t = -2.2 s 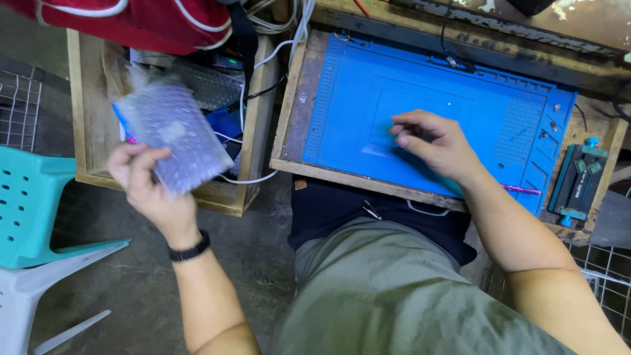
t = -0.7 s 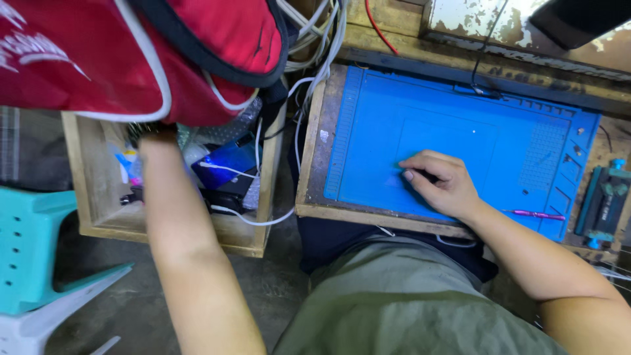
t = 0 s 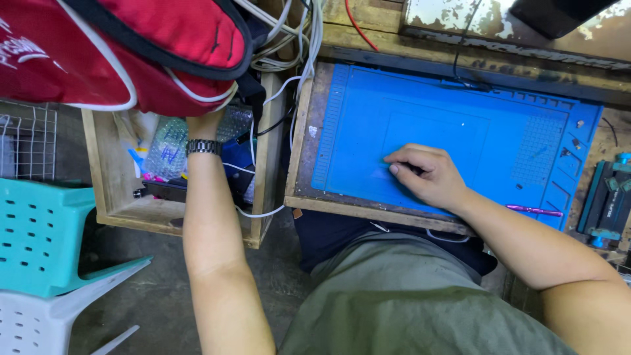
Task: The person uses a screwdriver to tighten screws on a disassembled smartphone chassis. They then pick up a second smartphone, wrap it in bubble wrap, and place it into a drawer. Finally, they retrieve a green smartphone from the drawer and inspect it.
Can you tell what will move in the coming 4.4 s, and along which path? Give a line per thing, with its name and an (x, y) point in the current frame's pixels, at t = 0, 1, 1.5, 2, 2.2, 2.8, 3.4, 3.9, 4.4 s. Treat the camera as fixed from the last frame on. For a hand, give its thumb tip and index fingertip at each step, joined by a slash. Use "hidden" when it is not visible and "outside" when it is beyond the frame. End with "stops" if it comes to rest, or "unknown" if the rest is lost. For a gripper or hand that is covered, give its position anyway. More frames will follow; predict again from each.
phone in red bubble-wrap sleeve: hidden hidden hidden hidden hidden hidden (215, 173) (235, 197) (324, 197)
left hand: (220, 75)/(205, 58) (241, 81)/(225, 65) (243, 75)/(223, 64) (232, 72)/(208, 66) (230, 72)/(203, 66) (191, 90)/(171, 82) (201, 201)/(176, 192) (234, 213)/(220, 228) (325, 254)/(329, 263)
right hand: (394, 168)/(388, 162) (391, 165)/(386, 157) (392, 165)/(386, 156) (391, 165)/(385, 157) (392, 165)/(386, 158) (393, 166)/(387, 159) (422, 321)/(414, 318) outside (335, 174)/(327, 129)

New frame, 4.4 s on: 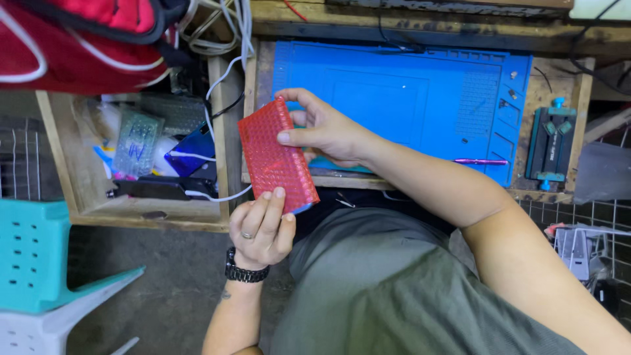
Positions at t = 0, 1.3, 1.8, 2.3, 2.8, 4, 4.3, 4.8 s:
phone in red bubble-wrap sleeve: (277, 158) (283, 130) (289, 129) (287, 138) (215, 166) hidden hidden hidden
green smartphone: (138, 143) (138, 143) (138, 143) (138, 143) (138, 143) hidden hidden (123, 157)
clear bubble-wrap sleeve with blue writing: (138, 145) (138, 145) (138, 145) (138, 145) (138, 145) hidden hidden (124, 157)
left hand: (285, 211)/(286, 215) (302, 187)/(244, 164) (295, 190)/(257, 164) (299, 191)/(276, 163) (199, 202)/(188, 193) (152, 136)/(133, 104) (165, 138)/(141, 101) (118, 160)/(61, 156)
right hand: (284, 134)/(277, 98) (302, 92)/(302, 91) (304, 89)/(298, 81) (293, 115)/(289, 88) (291, 119)/(280, 117) (287, 130)/(277, 126) (287, 134)/(277, 129) (281, 159)/(265, 136)

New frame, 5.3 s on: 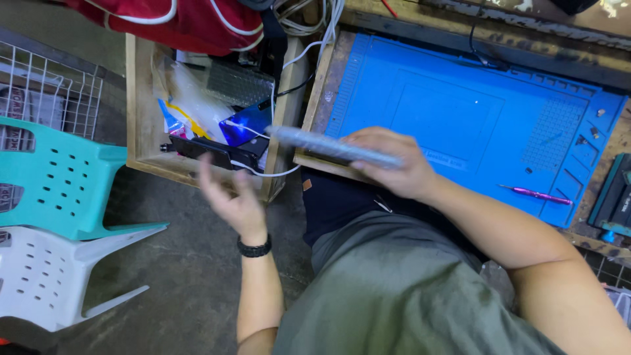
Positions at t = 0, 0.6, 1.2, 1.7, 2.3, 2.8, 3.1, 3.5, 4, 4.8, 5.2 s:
green smartphone: (340, 149) (454, 94) (438, 106) (432, 109) (412, 130) (409, 130) (410, 126) (410, 122) (415, 116) stops
clear bubble-wrap sleeve with blue writing: (335, 148) (452, 90) (435, 100) (429, 101) (417, 115) (418, 112) (418, 109) (415, 109) (418, 108) stops
wooden drawer: (212, 113) (209, 119) (201, 114) (208, 67) (222, 77) stops
black wristwatch: hidden hidden hidden hidden hidden hidden hidden hidden (133, 89) (158, 87) (165, 86)
left hand: (241, 174)/(203, 163) (209, 193)/(220, 172) (195, 180)/(204, 160) (208, 117)/(213, 107) (162, 63)/(145, 30) (167, 57)/(151, 29) (148, 52)/(127, 27) (98, 65)/(76, 59) (100, 100)/(91, 90) (120, 85)/(112, 70) (128, 80)/(122, 67)
right hand: (358, 165)/(352, 144) (466, 114)/(468, 95) (452, 115)/(450, 98) (444, 119)/(441, 104) (434, 136)/(431, 119) (431, 135)/(426, 119) (432, 133)/(428, 116) (430, 130)/(426, 113) (431, 125)/(428, 110) stops

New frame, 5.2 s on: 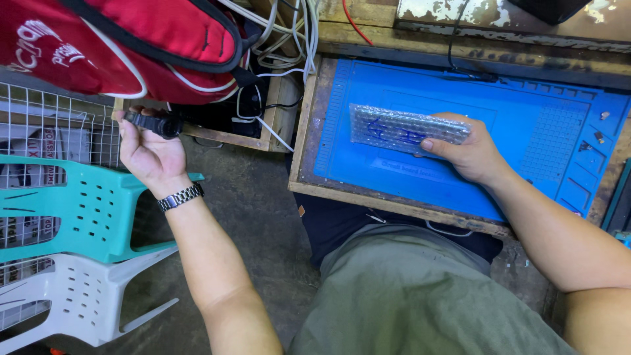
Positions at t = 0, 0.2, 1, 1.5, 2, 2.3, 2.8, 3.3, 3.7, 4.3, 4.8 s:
left hand: (126, 125)/(119, 114) (131, 120)/(121, 112) (154, 121)/(117, 97) (149, 122)/(111, 99) (127, 95)/(86, 75) (128, 90)/(121, 75) (152, 88)/(125, 72) (179, 104)/(134, 74) (165, 117)/(151, 111) (176, 80)/(158, 56) (138, 74)/(127, 54)

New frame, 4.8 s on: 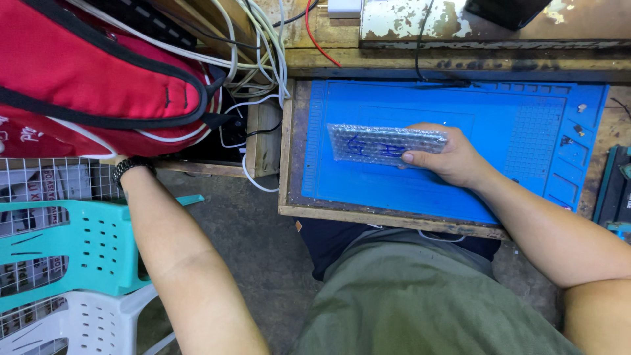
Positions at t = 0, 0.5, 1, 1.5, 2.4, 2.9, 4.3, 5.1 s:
green smartphone: (389, 145) (390, 145) (388, 149) (391, 144) (388, 143) (383, 130) (431, 78) (432, 118)
clear bubble-wrap sleeve with blue writing: (386, 145) (387, 145) (385, 149) (388, 144) (385, 142) (380, 130) (408, 73) (403, 137)
wooden drawer: (197, 143) (197, 143) (197, 143) (197, 143) (207, 132) (213, 97) hidden hidden
left hand: (123, 110)/(111, 92) (107, 113)/(119, 92) (135, 141)/(108, 136) (172, 116)/(140, 94) (162, 137)/(140, 132) (188, 96)/(164, 87) (346, 73)/(342, 71) (407, 151)/(433, 93)
right hand: (406, 157)/(400, 139) (407, 157)/(401, 139) (406, 159)/(400, 141) (408, 158)/(402, 140) (408, 157)/(399, 140) (404, 144)/(396, 128) (482, 95)/(473, 85) (460, 98)/(451, 93)

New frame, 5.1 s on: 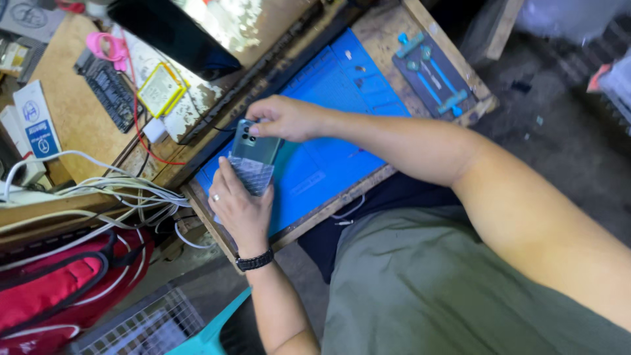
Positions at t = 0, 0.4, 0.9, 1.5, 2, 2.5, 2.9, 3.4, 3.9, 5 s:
green smartphone: (251, 160) (243, 154) (236, 111) (231, 120) (236, 138) (232, 136) (229, 138) (226, 131) (229, 135) (234, 109)
clear bubble-wrap sleeve with blue writing: (245, 187) (263, 200) (263, 181) (276, 171) (282, 178) (276, 177) (269, 177) (263, 172) (263, 177) (263, 167)
left hand: (268, 186)/(219, 159) (266, 190)/(253, 156) (234, 172)/(269, 139) (252, 156)/(219, 132) (269, 168)/(227, 138) (268, 161)/(225, 137) (275, 161)/(219, 142) (275, 158)/(216, 141) (273, 155)/(214, 139) (259, 156)/(246, 141)
right hand: (251, 135)/(251, 134) (241, 121)/(227, 118) (245, 102)/(229, 91) (250, 117)/(229, 112) (244, 138)/(226, 124) (249, 141)/(227, 125) (252, 140)/(230, 127) (255, 136)/(235, 130) (254, 137)/(232, 129) (249, 102)/(231, 56)

